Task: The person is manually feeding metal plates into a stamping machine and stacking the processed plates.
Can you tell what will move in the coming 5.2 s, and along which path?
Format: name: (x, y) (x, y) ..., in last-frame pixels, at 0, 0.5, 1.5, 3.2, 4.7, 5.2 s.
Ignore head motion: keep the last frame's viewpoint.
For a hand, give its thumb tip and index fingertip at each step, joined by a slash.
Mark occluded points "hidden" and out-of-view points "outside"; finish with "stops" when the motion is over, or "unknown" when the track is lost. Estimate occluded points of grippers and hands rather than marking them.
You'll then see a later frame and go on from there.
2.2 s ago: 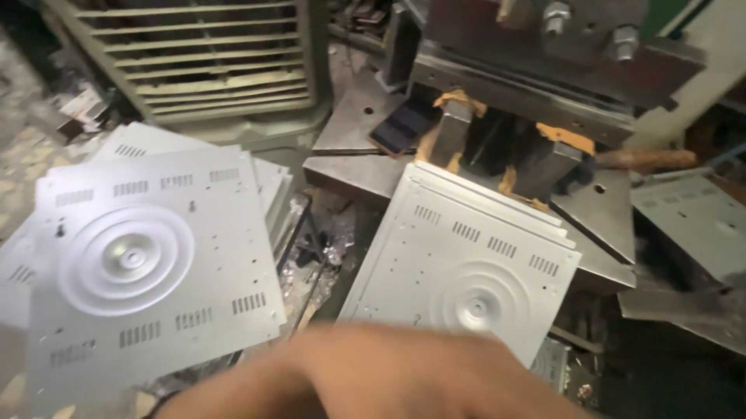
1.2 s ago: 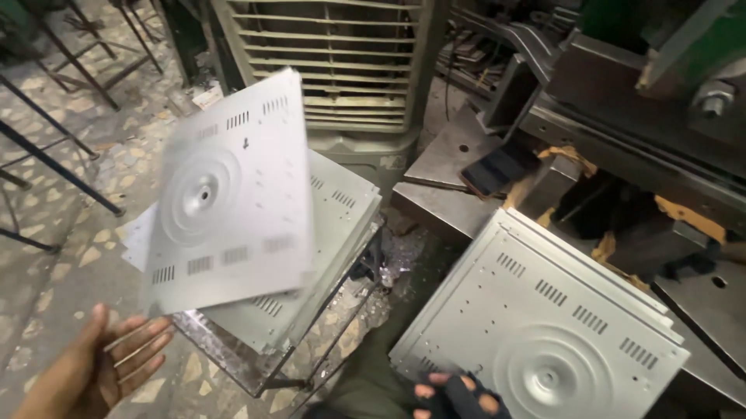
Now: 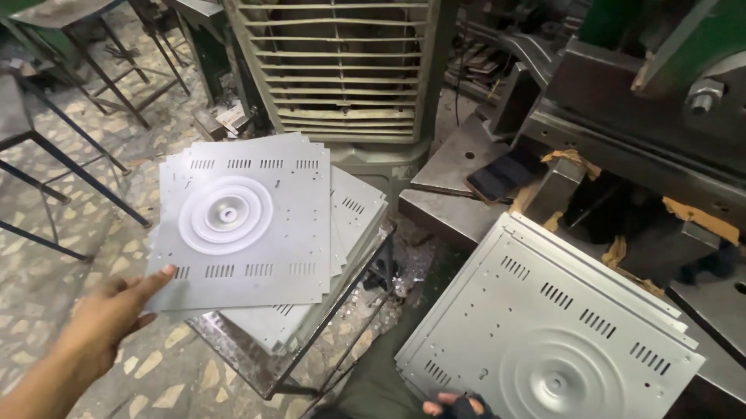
grey slotted metal plate: (245, 219) (299, 151) outside (682, 290) (665, 248) (562, 355)
left hand: (162, 266)/(150, 289) (211, 215)/(219, 179) outside (548, 229)/(615, 244) (589, 224)/(576, 203) (480, 354)/(470, 332)

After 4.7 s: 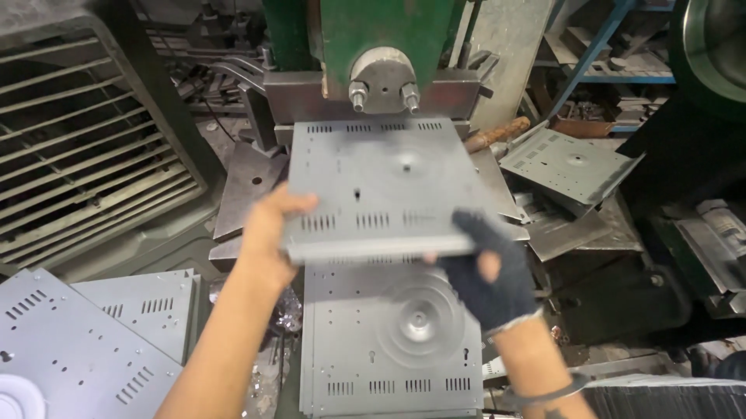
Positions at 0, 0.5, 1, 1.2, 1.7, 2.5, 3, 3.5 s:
grey slotted metal plate: (382, 177) (391, 287) (389, 319) (392, 287) (393, 319) (391, 290) stops
grey slotted metal plate: (52, 367) (52, 367) (52, 367) (52, 367) (52, 367) (52, 367) outside (262, 228)
stack of flanged metal plates: (394, 324) (394, 324) (392, 316) (395, 292) (393, 305) hidden hidden hidden
left hand: (311, 194)/(308, 179) (313, 342)/(304, 329) (346, 318)/(316, 309) (356, 283)/(314, 280) (352, 315)/(305, 310) (298, 331)/(256, 301) outside (153, 361)/(165, 324)
right hand: (436, 242)/(454, 211) (469, 375)/(442, 386) (455, 305)/(477, 285) (435, 270)/(461, 258) (445, 294)/(466, 278) (467, 296)/(488, 268) (446, 281)/(436, 258) (372, 365)/(357, 295)

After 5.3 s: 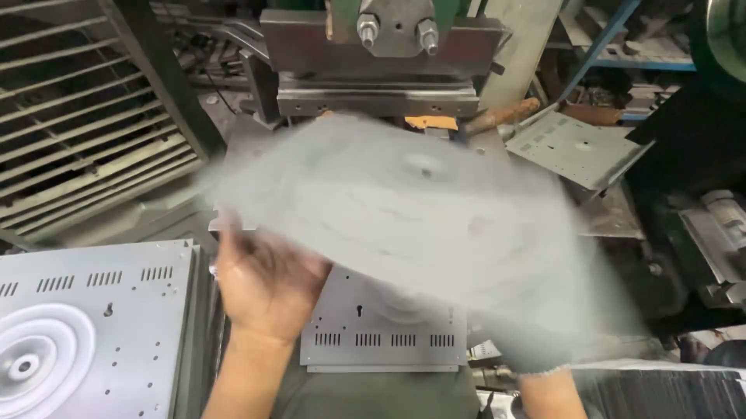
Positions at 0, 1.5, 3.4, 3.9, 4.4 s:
grey slotted metal plate: (414, 215) (389, 149) (390, 290) (393, 283) (390, 277)
left hand: (243, 204)/(298, 178) (297, 130)/(288, 147) (348, 294)/(309, 221) unknown
right hand: (484, 279)/(502, 254) (436, 223)/(466, 188) (445, 275)/(479, 251) (445, 273)/(472, 251) (439, 272)/(470, 250)

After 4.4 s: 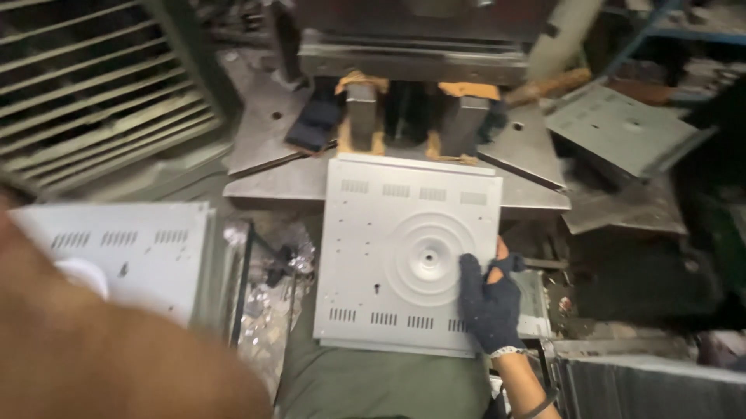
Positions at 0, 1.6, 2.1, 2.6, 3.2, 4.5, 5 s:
grey slotted metal plate: (105, 274) (7, 339) (11, 331) (9, 302) (29, 304) (533, 113) (457, 117)
left hand: (309, 189)/(240, 78) outside outside outside outside (469, 145)/(476, 165) (479, 131)/(471, 182)

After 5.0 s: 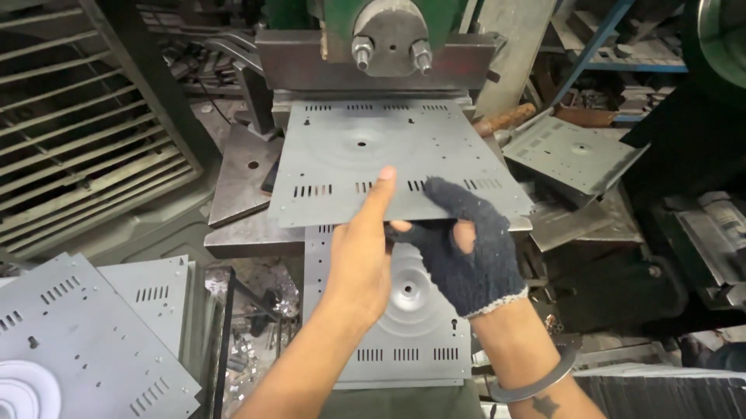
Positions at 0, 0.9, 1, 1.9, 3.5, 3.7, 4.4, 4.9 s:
grey slotted metal plate: (387, 151) (383, 148) (386, 148) (400, 188) (377, 180) (382, 234) (389, 299) (389, 299)
left hand: (401, 163)/(409, 207) (394, 178)/(372, 193) (394, 177)/(371, 192) (322, 205)/(331, 177) (305, 203)/(299, 189) (306, 276)/(303, 258) unknown
right hand: (404, 225)/(440, 191) (407, 217)/(436, 190) (410, 217)/(435, 190) (460, 272)/(470, 246) (419, 257)/(409, 233) (427, 345)/(430, 322) (422, 362)/(402, 385) (367, 390)/(342, 383)

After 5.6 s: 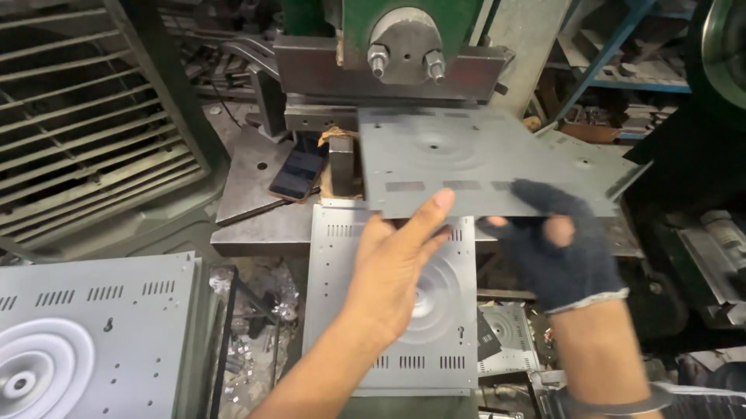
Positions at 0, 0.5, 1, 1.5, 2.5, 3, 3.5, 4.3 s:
grey slotted metal plate: (460, 154) (408, 151) (414, 179) (417, 216) (392, 177) (392, 292) (391, 301) (396, 290)
left hand: (439, 203)/(433, 205) (412, 171)/(417, 203) (383, 240)/(402, 242) (300, 227)/(313, 202) (321, 179)/(311, 170) (305, 290)/(270, 254) (343, 294)/(308, 278) (345, 279)/(299, 271)
right hand: (488, 227)/(517, 197) (417, 228)/(452, 200) (412, 307)/(409, 280) (510, 319)/(488, 288) (424, 261)/(439, 231) (448, 389)/(426, 385) (445, 303)/(471, 283) (451, 279)/(467, 269)

